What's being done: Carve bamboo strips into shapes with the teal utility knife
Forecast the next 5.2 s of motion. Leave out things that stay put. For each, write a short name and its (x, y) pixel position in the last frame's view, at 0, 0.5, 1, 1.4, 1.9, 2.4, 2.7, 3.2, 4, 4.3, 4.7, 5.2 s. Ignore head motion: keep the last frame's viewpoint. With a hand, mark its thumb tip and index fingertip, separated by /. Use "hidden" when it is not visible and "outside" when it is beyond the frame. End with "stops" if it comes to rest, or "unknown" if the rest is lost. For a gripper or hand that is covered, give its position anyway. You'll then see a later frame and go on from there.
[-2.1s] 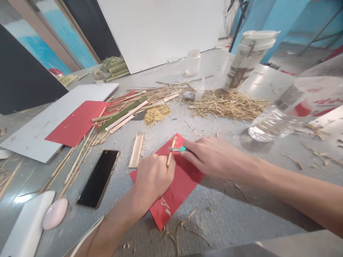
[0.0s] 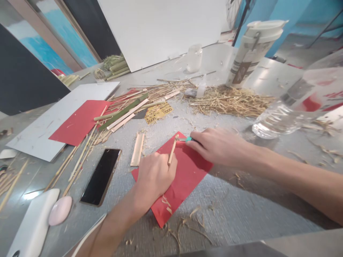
teal and black utility knife: (192, 140) (191, 141) (189, 145) (191, 141) (189, 144) (188, 148) (192, 138) (190, 143) (189, 147) (192, 139) (190, 145) (192, 139)

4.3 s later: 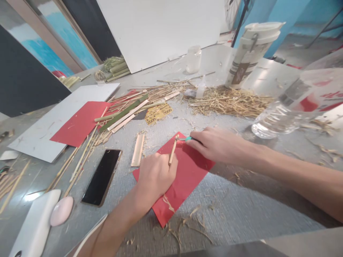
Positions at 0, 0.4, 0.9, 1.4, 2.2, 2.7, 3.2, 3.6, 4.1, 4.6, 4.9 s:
teal and black utility knife: (192, 139) (189, 145) (192, 139) (188, 145) (188, 145) (192, 139) (192, 139) (190, 142) (191, 141) (189, 145) (189, 145)
left hand: (172, 155)/(169, 174) (172, 155)/(169, 173) (173, 155)/(169, 173) (173, 154)/(169, 172) (172, 155)/(169, 173) (173, 155)/(169, 173) (173, 155)/(169, 173) (173, 155)/(169, 173) (173, 156)/(169, 169) stops

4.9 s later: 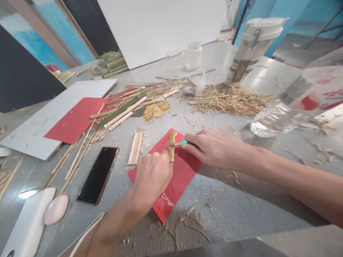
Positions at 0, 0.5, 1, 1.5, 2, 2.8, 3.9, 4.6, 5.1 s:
teal and black utility knife: (188, 143) (189, 138) (189, 142) (189, 138) (191, 144) (190, 142) (192, 135) (199, 130) (194, 140)
left hand: (168, 155)/(165, 165) (169, 159)/(166, 169) (167, 158)/(165, 168) (168, 160)/(165, 170) (169, 158)/(165, 170) (169, 157)/(165, 171) (166, 150)/(160, 171) (172, 147)/(172, 160) (168, 146)/(164, 162)
right hand: (184, 143)/(194, 149) (183, 141)/(194, 146) (184, 144)/(195, 148) (183, 140)/(194, 145) (186, 147)/(192, 150) (183, 145)/(194, 150) (188, 129)/(205, 144) (185, 133)/(189, 133) (186, 140)/(184, 139)

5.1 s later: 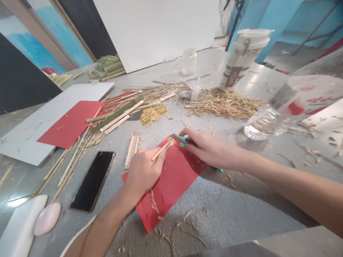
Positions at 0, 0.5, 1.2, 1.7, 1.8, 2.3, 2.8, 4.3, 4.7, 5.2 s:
teal and black utility knife: (190, 143) (189, 145) (195, 148) (202, 153) (200, 151) (194, 148) (200, 150) (185, 143) stops
short flat bamboo strip: (162, 151) (162, 151) (167, 155) (166, 154) (167, 153) (170, 156) (167, 153) stops
left hand: (165, 150)/(160, 166) (165, 150)/(158, 166) (168, 156)/(168, 159) (167, 155)/(165, 163) (166, 154)/(164, 164) (166, 157)/(163, 163) (166, 155)/(163, 165) (168, 151)/(159, 166) (166, 150)/(159, 165) (166, 152)/(162, 167)
right hand: (182, 143)/(180, 143) (182, 145)/(181, 146) (185, 147)/(191, 152) (182, 145)/(188, 151) (182, 143)/(188, 148) (183, 147)/(190, 152) (184, 142)/(191, 146) (193, 148)/(188, 149) (190, 146)/(185, 148) (185, 144)/(186, 149)

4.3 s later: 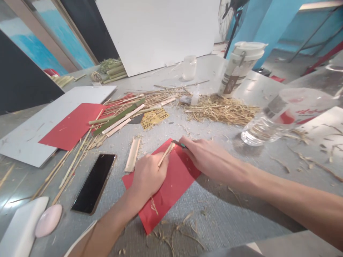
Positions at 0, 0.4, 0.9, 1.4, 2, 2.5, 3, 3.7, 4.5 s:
teal and black utility knife: (185, 147) (184, 146) (184, 146) (198, 155) (188, 146) (183, 147) (197, 154) (196, 148) (197, 153)
left hand: (168, 155)/(159, 169) (167, 154)/(159, 168) (167, 155)/(162, 170) (168, 155)/(163, 171) (167, 154)/(166, 168) (167, 156)/(165, 170) (168, 156)/(165, 170) (159, 150)/(171, 142) (160, 158)/(168, 152)
right hand: (193, 152)/(188, 153) (190, 150)/(185, 151) (185, 148)/(186, 152) (185, 145)/(185, 149) (186, 148)/(187, 152) (187, 150)/(185, 154) (180, 144)/(185, 148) (182, 145)/(186, 148) (182, 149)/(187, 156)

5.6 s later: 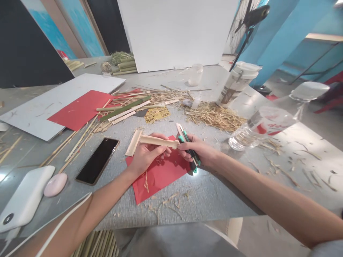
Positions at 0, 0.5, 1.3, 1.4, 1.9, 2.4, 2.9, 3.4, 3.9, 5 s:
teal and black utility knife: (188, 147) (188, 147) (188, 141) (185, 142) (186, 135) (180, 141) (182, 135) (196, 125) (196, 131) (192, 138)
short flat bamboo strip: (159, 142) (161, 139) (163, 137) (161, 134) (169, 132) (169, 129) (167, 127) (176, 143) (170, 144) (155, 150)
left hand: (167, 146)/(167, 142) (165, 141)/(162, 141) (169, 143)/(169, 145) (167, 140)/(168, 145) (170, 143)/(172, 145) (164, 139)/(164, 150) (163, 136)/(163, 147) (164, 141)/(161, 157) (167, 147)/(162, 141) (152, 136)/(159, 141)
right hand: (175, 148)/(180, 148) (176, 151)/(180, 147) (186, 138)/(186, 148) (181, 143)/(182, 148) (180, 136)/(179, 137) (174, 146)/(173, 141) (176, 139)/(177, 135) (188, 125)/(185, 128) (180, 139)/(185, 141) (177, 145)/(180, 147)

